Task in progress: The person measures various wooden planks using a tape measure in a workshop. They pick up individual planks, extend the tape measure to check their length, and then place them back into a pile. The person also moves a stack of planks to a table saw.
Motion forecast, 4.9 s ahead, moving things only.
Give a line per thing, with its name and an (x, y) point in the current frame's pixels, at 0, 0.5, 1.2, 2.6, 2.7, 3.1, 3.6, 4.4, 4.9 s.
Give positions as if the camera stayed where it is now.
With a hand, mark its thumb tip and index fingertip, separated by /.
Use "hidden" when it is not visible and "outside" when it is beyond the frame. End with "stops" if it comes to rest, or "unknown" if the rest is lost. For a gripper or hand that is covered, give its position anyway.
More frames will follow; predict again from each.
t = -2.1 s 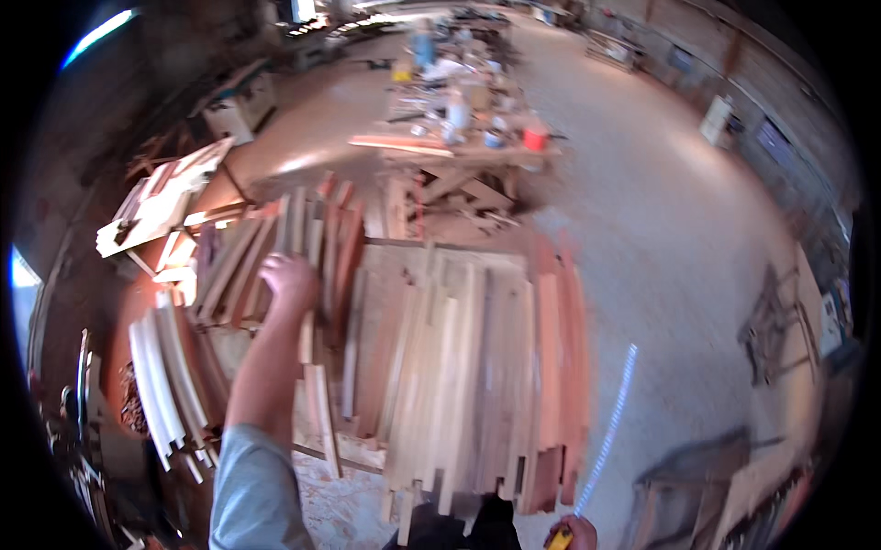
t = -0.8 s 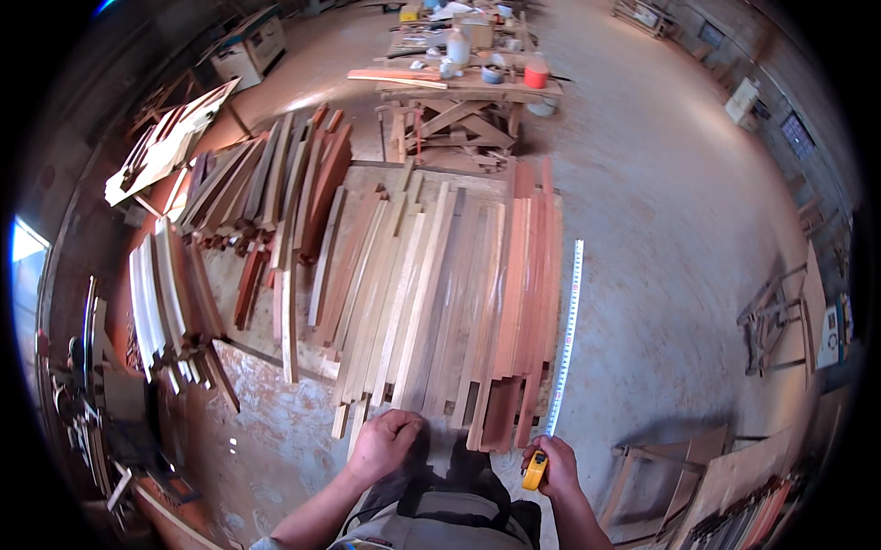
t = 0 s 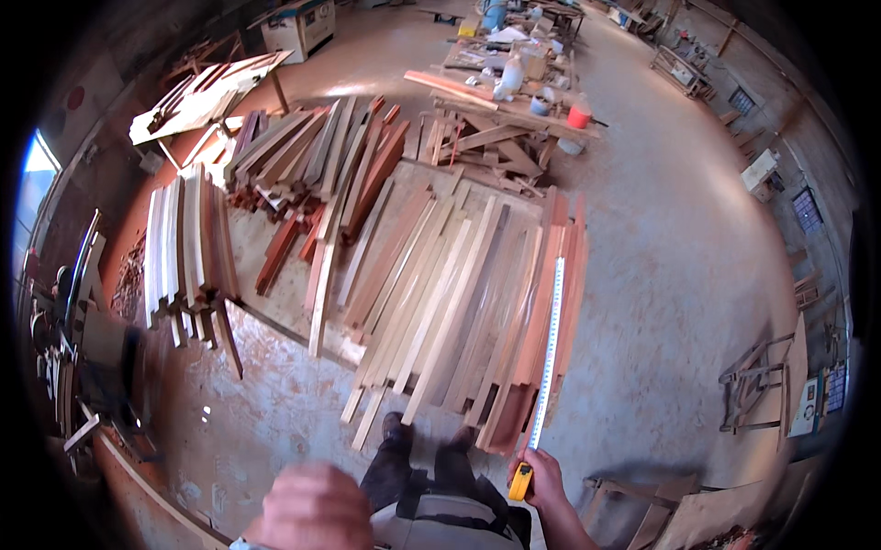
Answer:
yellow tape measure: (520, 481) (501, 498) (491, 511) (495, 487) (498, 485) (502, 477) (520, 465) (503, 471) (499, 454)
pale tan wooden plank: (339, 147) (339, 147) (339, 147) (339, 147) (339, 147) (345, 151) (358, 171) (375, 174) (192, 224)
bunch of pale and pinkish planks: (418, 282) (418, 282) (407, 271) (425, 294) (425, 293) (422, 304) stops
left hand: (366, 520)/(359, 519) (376, 339)/(362, 315) (380, 320)/(362, 308) (407, 385)/(385, 361) (404, 376)/(384, 358) (327, 204)/(338, 213) (355, 221)/(364, 223) (357, 293)/(335, 275) (215, 296)/(206, 282)
right hand: (527, 452)/(521, 457) (513, 468)/(504, 473) (508, 485)/(500, 487) (507, 459)/(498, 463) (507, 458)/(499, 462) (510, 460)/(500, 464) (512, 466)/(504, 470) (509, 443)/(501, 446) (504, 437)/(499, 442)

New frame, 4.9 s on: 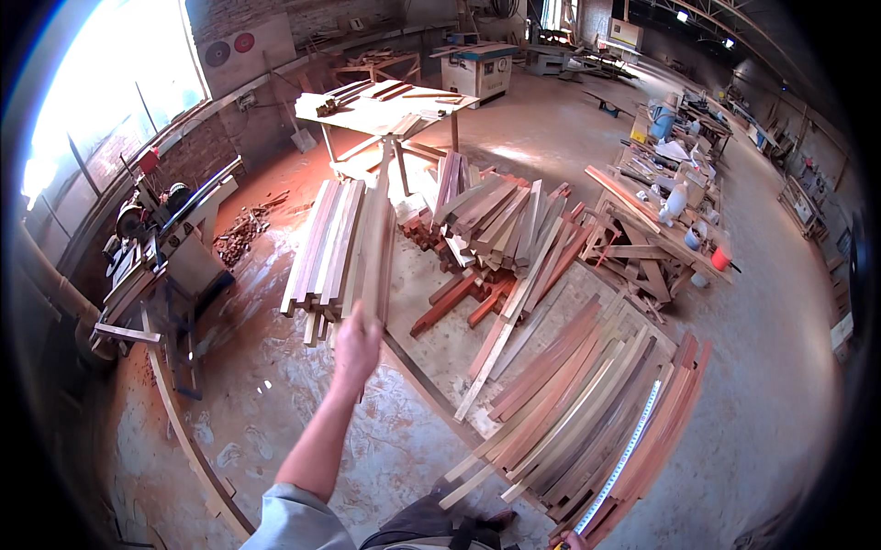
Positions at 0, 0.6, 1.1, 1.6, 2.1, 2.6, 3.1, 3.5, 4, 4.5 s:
yellow tape measure: (560, 544) outside outside outside outside (586, 537) (576, 539) outside outside outside
pale tan wooden plank: (377, 241) (355, 233) (357, 235) (366, 242) (366, 242) (366, 242) hidden hidden hidden hidden
grey-beige wooden plank: (530, 223) (530, 223) (530, 223) (534, 222) (524, 204) (506, 194) (360, 235) (359, 232) (361, 241) (361, 241)
grey-beige wooden plank: hidden hidden hidden hidden hidden hidden (536, 229) (536, 229) (539, 224) (558, 210)
left hand: (381, 323)/(373, 304) (341, 280)/(334, 283) (343, 280)/(333, 277) (528, 266)/(514, 249) (524, 230)/(515, 231) (481, 260)/(488, 261) (352, 288)/(342, 283) (356, 279)/(344, 269) (526, 265)/(523, 255) (534, 232)/(527, 235)
right hand: (572, 532)/(565, 535) (564, 539)/(557, 540) (562, 542)/(551, 543) (569, 546)/(558, 547) outside (582, 538)/(573, 539) (581, 534)/(572, 535) (572, 542)/(562, 543) (566, 549)/outside outside

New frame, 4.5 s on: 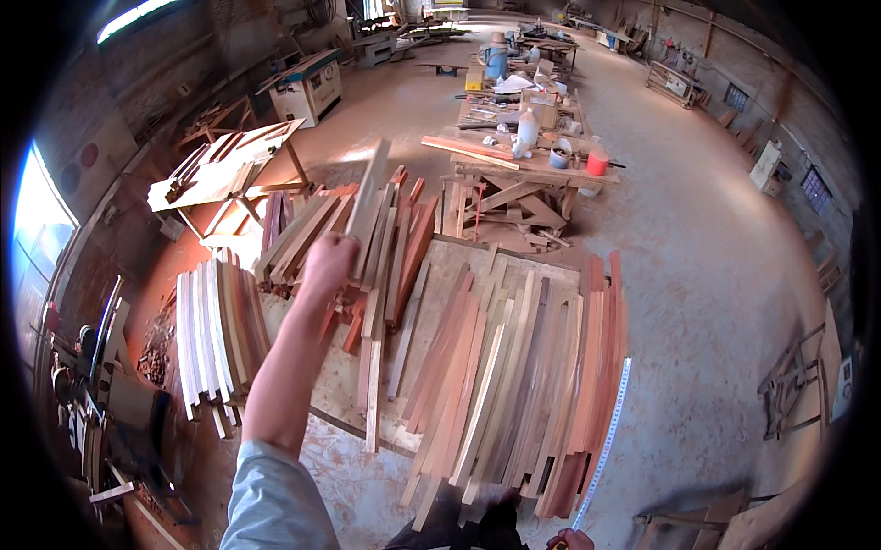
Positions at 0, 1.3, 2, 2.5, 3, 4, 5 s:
yellow tape measure: (562, 544) (481, 529) (443, 528) (446, 521) (528, 515) (540, 535) (565, 543)
grey-beige wooden plank: (363, 209) (288, 331) (391, 342) (401, 340) (352, 276) (208, 317) hidden
left hand: (344, 245)/(342, 250) (309, 417)/(318, 403) (397, 431)/(408, 413) (410, 419)/(419, 406) (366, 375)/(357, 358) (228, 349)/(209, 331) (453, 424)/(439, 410)
right hand: (566, 531)/(558, 533) (477, 494)/(472, 506) (436, 488)/(426, 495) (440, 482)/(429, 490) (534, 479)/(526, 487) (550, 504)/(542, 510) (576, 514)/(568, 519)

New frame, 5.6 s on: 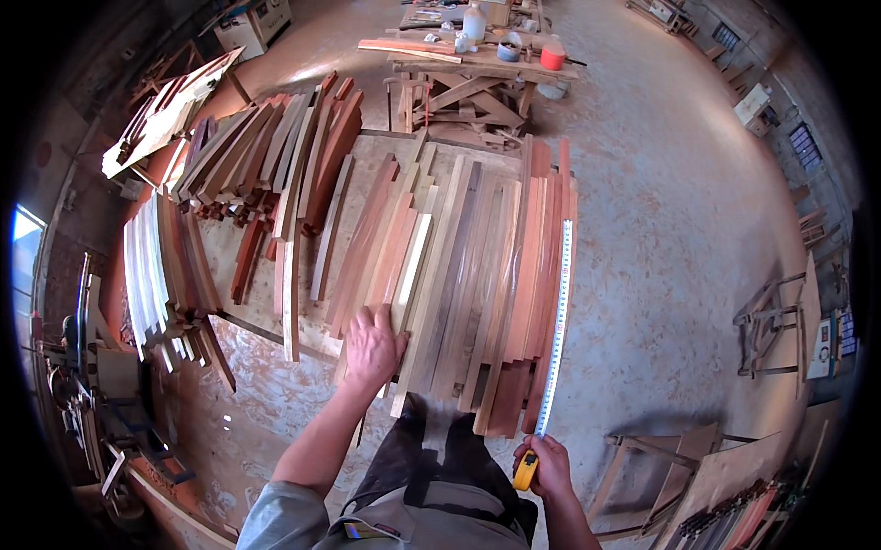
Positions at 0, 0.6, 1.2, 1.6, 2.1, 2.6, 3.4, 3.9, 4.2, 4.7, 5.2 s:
yellow tape measure: (526, 469) (526, 469) (507, 447) (502, 428) (510, 399) (504, 403) (480, 455) (512, 473) (517, 470) (522, 476) (523, 477)
bunch of pale and pinkish planks: (402, 289) (394, 290) (262, 298) (149, 293) (121, 285) (131, 278) stops
bunch of light tan planks: hidden hidden hidden (361, 265) (361, 265) (361, 265) (361, 265) (379, 296) (383, 293) (368, 291) (377, 273)
left hand: (403, 335)/(385, 309) (403, 336)/(369, 304) (266, 350)/(289, 319) (156, 316)/(162, 299) (132, 301)/(126, 307) (140, 291)/(129, 294) (184, 315)/(167, 284) (382, 388)/(354, 342) (367, 382)/(350, 341) (354, 342)/(327, 310) (370, 318)/(348, 297)
right hand: (535, 438)/(527, 443) (535, 436)/(528, 443) (510, 409)/(503, 417) (503, 399)/(497, 409) (502, 413)/(497, 423) (498, 413)/(493, 421) (489, 420)/(481, 426) (521, 441)/(512, 445) (524, 437)/(516, 443) (530, 444)/(522, 451) (530, 447)/(522, 451)

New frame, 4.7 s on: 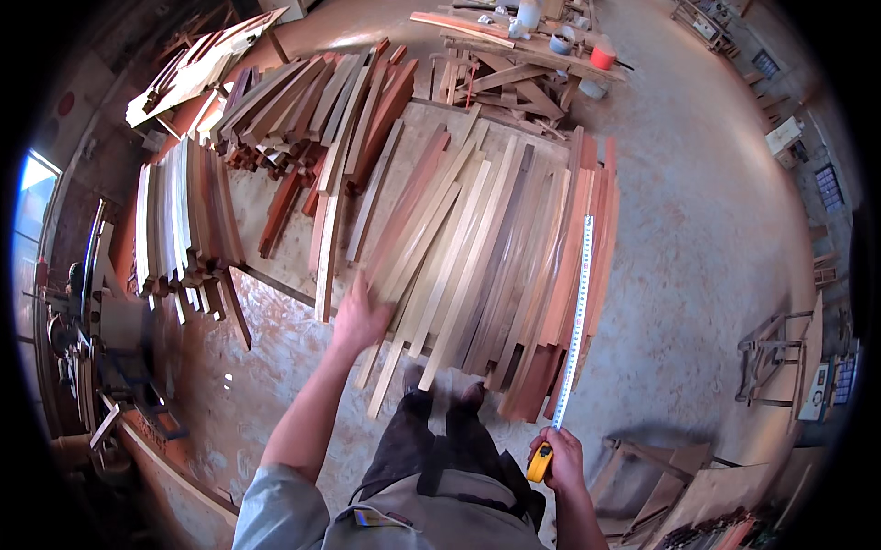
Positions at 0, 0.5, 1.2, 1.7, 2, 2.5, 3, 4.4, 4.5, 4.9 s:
yellow tape measure: (540, 462) (539, 463) (547, 390) (551, 368) (547, 364) (358, 378) (299, 455) (223, 434) (224, 433) (237, 423)
bunch of light tan planks: (409, 257) (420, 240) (151, 188) (161, 205) (161, 202) (164, 218) stops
left hand: (388, 308)/(363, 271) (407, 284)/(386, 261) (162, 232)/(152, 234) (165, 233)/(156, 236) (167, 228)/(157, 231) (288, 324)/(304, 296) (313, 422)/(325, 418) (210, 402)/(218, 403) (210, 402)/(218, 403) (226, 387)/(236, 383)
right hand: (551, 430)/(542, 436) (550, 433)/(541, 437) (542, 404)/(535, 410) (543, 399)/(536, 409) (535, 399)/(529, 410) (351, 331)/(345, 334) (218, 279)/(220, 292) (344, 330)/(341, 333) (345, 330)/(341, 334) (308, 344)/(306, 343)

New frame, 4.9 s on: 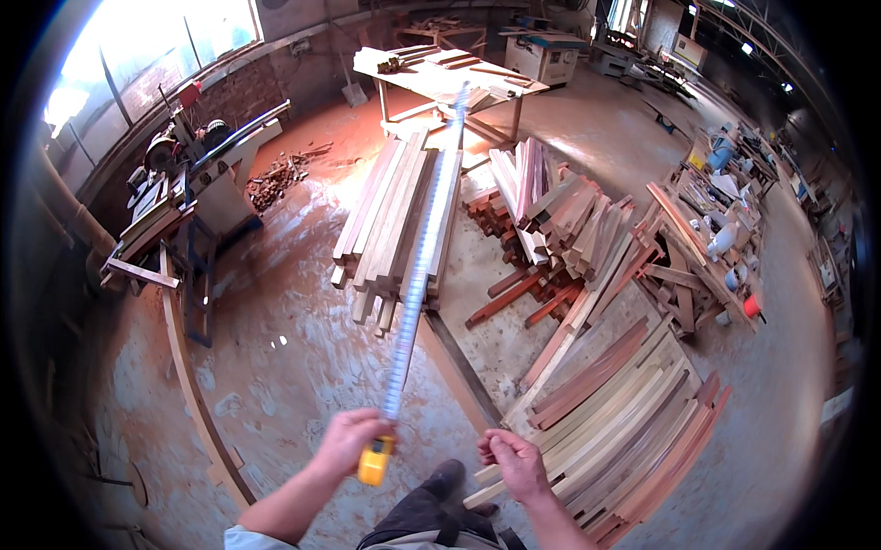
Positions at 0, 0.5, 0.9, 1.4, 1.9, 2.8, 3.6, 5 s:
yellow tape measure: (374, 461) (542, 490) (555, 525) (557, 534) outside outside outside outside
light tan wooden plank: (403, 220) (403, 220) (402, 209) (503, 169) (576, 203) (555, 194) stops
reddish-orange wooden plank: hidden hidden hidden hidden (627, 383) (589, 374) (584, 377) (596, 383)
left hand: (389, 427)/(398, 428) (444, 321)/(437, 311) (390, 267)/(373, 233) (476, 206)/(475, 189) (588, 252)/(600, 232) (517, 422)/(518, 395) (519, 415)/(530, 390) (551, 429)/(558, 408)
right hand: (495, 439)/(485, 434) (571, 450)/(556, 457) (582, 491)/(569, 495) (587, 506)/(576, 509) (587, 545)/(577, 545) outside (551, 540)/(541, 542) (543, 539)/(534, 541)

